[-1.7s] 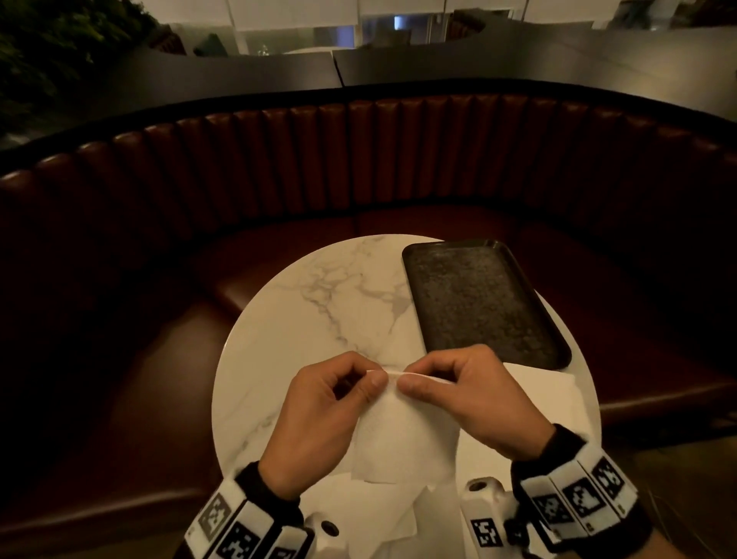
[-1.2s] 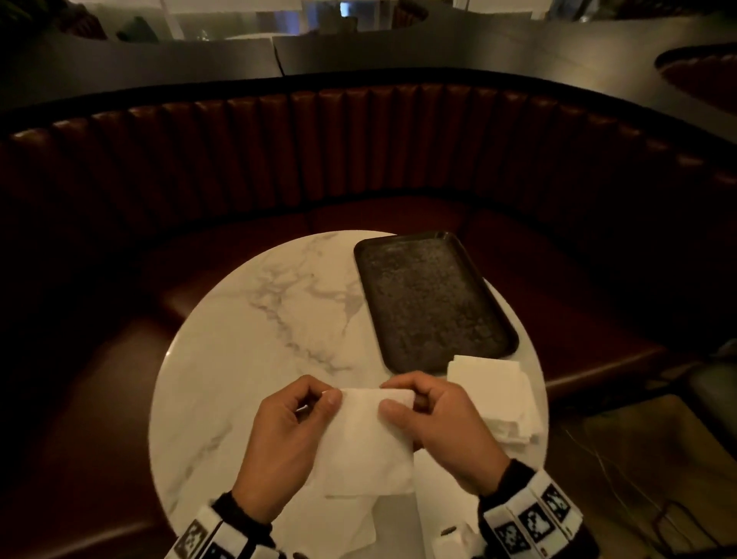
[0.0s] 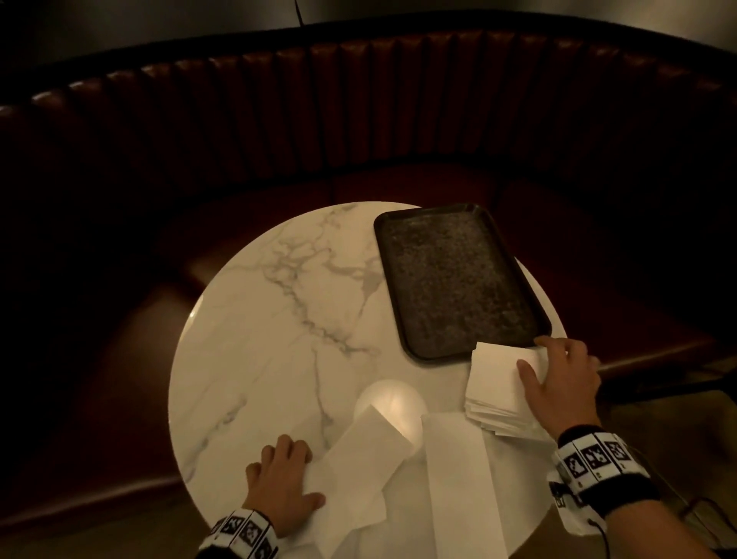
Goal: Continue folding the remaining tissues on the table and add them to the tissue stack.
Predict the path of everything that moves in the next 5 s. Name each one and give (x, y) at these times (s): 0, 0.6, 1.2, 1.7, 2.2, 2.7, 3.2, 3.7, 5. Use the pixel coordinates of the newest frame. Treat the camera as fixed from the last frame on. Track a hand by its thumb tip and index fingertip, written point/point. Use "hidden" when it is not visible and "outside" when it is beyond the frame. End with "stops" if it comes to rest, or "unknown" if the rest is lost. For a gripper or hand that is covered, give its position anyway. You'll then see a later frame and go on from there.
white paper tissue: (357, 463) (364, 436) (345, 411) (360, 435) (371, 448) (367, 448) (341, 471) (361, 473) (513, 381)
white paper tissue: (355, 512) (355, 512) (355, 512) (355, 512) (355, 512) (355, 512) (355, 512) (355, 512) (307, 459)
left hand: (331, 496)/(313, 461) (358, 452)/(340, 453) (296, 427)/(298, 429) (272, 423)/(287, 416) (264, 423)/(286, 425) (314, 422)/(311, 410) (316, 423)/(318, 432) (333, 427)/(336, 440) (321, 461)/(316, 441)
right hand: (522, 367)/(538, 346) (418, 475)/(413, 460) (334, 420)/(322, 410) (364, 409)/(333, 426) (374, 409)/(347, 413) (392, 408)/(364, 382) (324, 435)/(323, 427) (390, 431)/(386, 432) (396, 454)/(399, 426)

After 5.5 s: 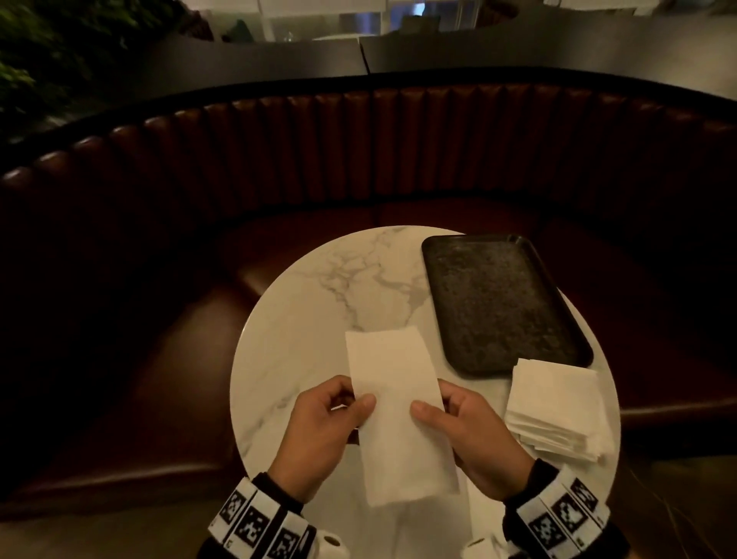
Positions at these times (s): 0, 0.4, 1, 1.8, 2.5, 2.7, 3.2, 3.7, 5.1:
white paper tissue: (398, 415) (411, 408) (435, 421) (425, 418) (522, 401) (570, 385) (580, 390) stops
white paper tissue: (485, 515) (485, 515) (485, 515) (485, 515) (485, 515) (485, 515) (485, 515) (485, 515) (433, 416)
left hand: (370, 396)/(377, 397) (374, 388)/(388, 382) (368, 367)/(389, 362) (406, 365)/(406, 375) (479, 369)/(478, 371) (534, 400)/(535, 374) (512, 390)/(524, 379) (411, 468)/(417, 454) (396, 373)/(399, 369)
right hand: (415, 403)/(401, 388) (425, 396)/(409, 384) (449, 382)/(435, 385) (409, 370)/(408, 372) (541, 376)/(536, 383) (580, 363)/(578, 367) (530, 439)/(527, 438) (502, 497)/(520, 481) (464, 365)/(450, 359)

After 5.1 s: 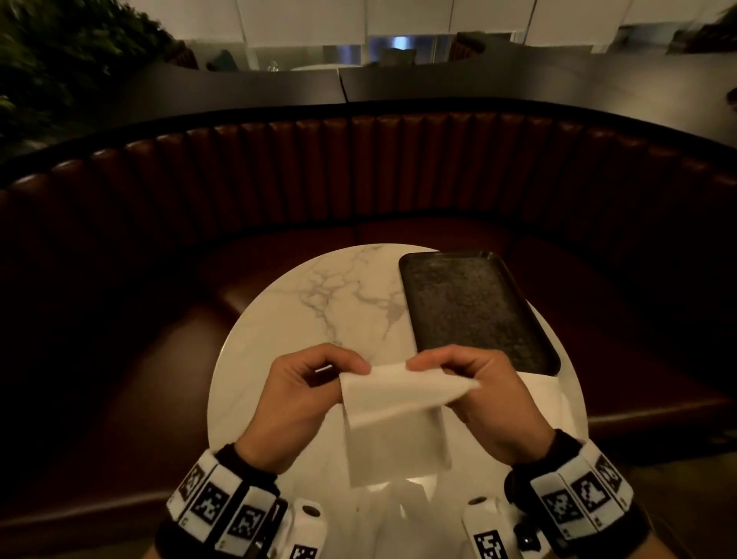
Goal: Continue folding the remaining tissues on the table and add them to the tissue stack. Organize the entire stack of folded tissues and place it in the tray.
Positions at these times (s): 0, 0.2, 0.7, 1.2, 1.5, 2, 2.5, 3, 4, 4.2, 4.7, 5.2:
white paper tissue: (398, 421) (407, 421) (416, 434) (422, 439) (416, 444) (416, 439) (487, 432) (526, 405) hidden hidden hidden hidden
stack of folded white tissues: (545, 403) (545, 403) (545, 403) (545, 403) (545, 403) (545, 403) (545, 403) (531, 411) (536, 425) (535, 422) (520, 422) (509, 403)
left hand: (363, 381)/(365, 377) (361, 388)/(363, 386) (346, 372)/(370, 362) (428, 392)/(419, 395) (395, 376)/(399, 386) (383, 380)/(387, 396) (464, 395)/(457, 397) (517, 397)/(489, 387) (538, 418)/(524, 413) (536, 431)/(512, 407) (523, 433)/(501, 408) (505, 436)/(472, 382)
right hand: (427, 371)/(410, 365) (433, 370)/(416, 371) (456, 384)/(444, 402) (456, 393)/(431, 367) (427, 387)/(419, 396) (448, 389)/(438, 393) (513, 404)/(518, 408) (549, 390)/(576, 380) (543, 410)/(543, 416) (545, 415)/(549, 404) (527, 418)/(546, 400) (516, 416)/(523, 379)

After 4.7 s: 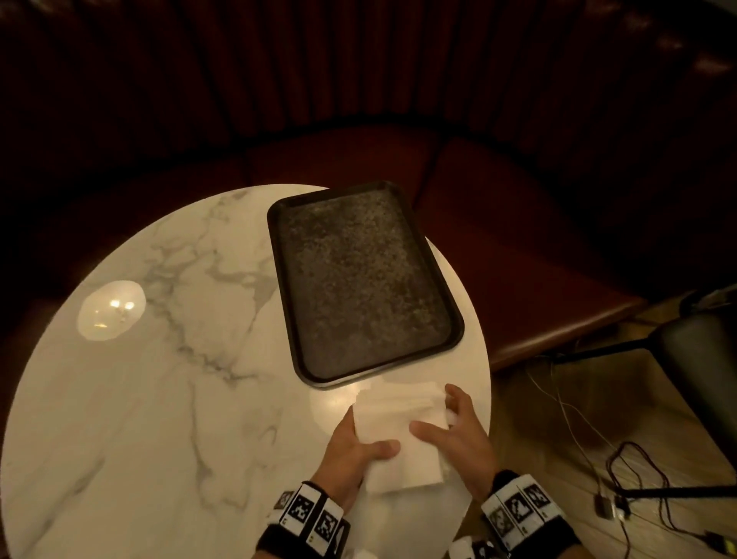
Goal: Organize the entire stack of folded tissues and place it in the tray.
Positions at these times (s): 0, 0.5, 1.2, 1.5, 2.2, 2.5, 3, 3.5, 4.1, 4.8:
stack of folded white tissues: (401, 436) (375, 432) (330, 455) (326, 449) (324, 444) (330, 445) (318, 444) (339, 440) (374, 447) (350, 443)
left hand: (401, 455)/(386, 409) (371, 477)/(344, 390) (327, 469)/(314, 419) (328, 476)/(301, 426) (293, 442)/(297, 424) (321, 436)/(297, 397) (320, 431)/(287, 392) (348, 437)/(290, 378) (384, 453)/(343, 367) (378, 436)/(333, 378)
right hand: (409, 428)/(440, 387) (384, 449)/(399, 387) (350, 509)/(386, 390) (327, 541)/(378, 414) (360, 443)/(388, 419) (367, 481)/(369, 433) (318, 497)/(363, 420) (331, 497)/(383, 421) (361, 487)/(409, 427) (347, 497)/(378, 420)

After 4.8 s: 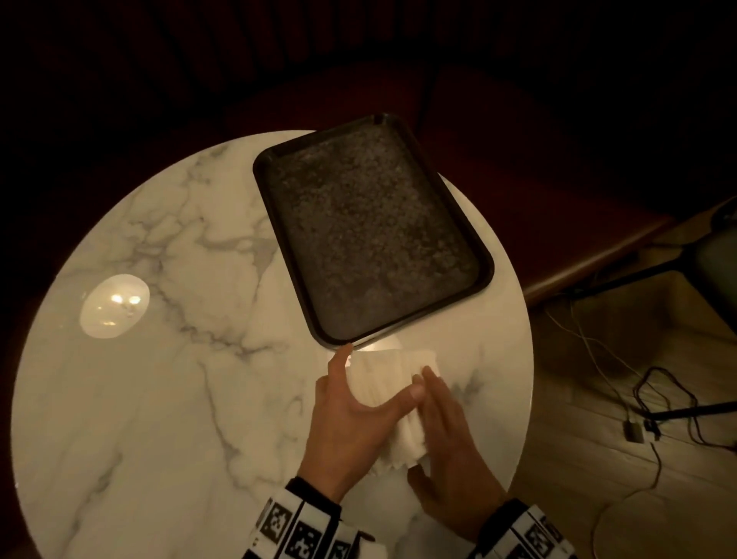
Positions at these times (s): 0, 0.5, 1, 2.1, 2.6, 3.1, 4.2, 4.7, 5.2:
stack of folded white tissues: (391, 403) (402, 418) (370, 429) (365, 404) (370, 402) (363, 392) (361, 403) (347, 417) (325, 441)
left hand: (422, 392)/(358, 336) (406, 444)/(345, 352) (381, 470)/(315, 373) (345, 420)/(327, 360) (370, 433)/(338, 354) (361, 418)/(328, 348) (335, 429)/(329, 362) unknown
right hand: (392, 460)/(416, 375) (422, 448)/(436, 355) (382, 445)/(392, 380) (360, 455)/(385, 349) (372, 415)/(379, 366) (355, 430)/(377, 341) (360, 507)/(413, 372) unknown

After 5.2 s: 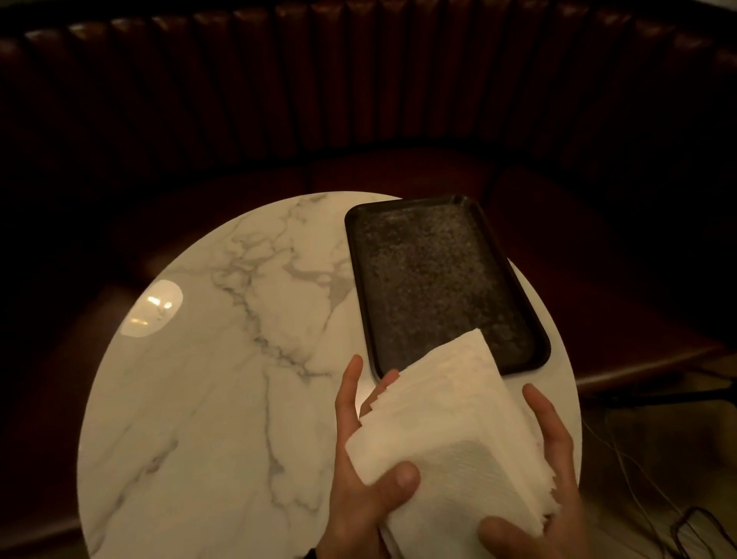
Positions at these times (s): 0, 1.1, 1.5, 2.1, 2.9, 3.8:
stack of folded white tissues: (451, 449) outside outside (394, 467) (376, 514) (412, 328)
left hand: (430, 501)/(369, 361) (337, 501)/(360, 473) (327, 485)/(354, 483) outside/(351, 413) (363, 531)/(343, 411) (397, 306)/(375, 301)
right hand: outside/(536, 394) (430, 514)/(395, 499) outside/(397, 505) (408, 469)/(412, 442) (383, 478)/(390, 436) (427, 311)/(423, 316)

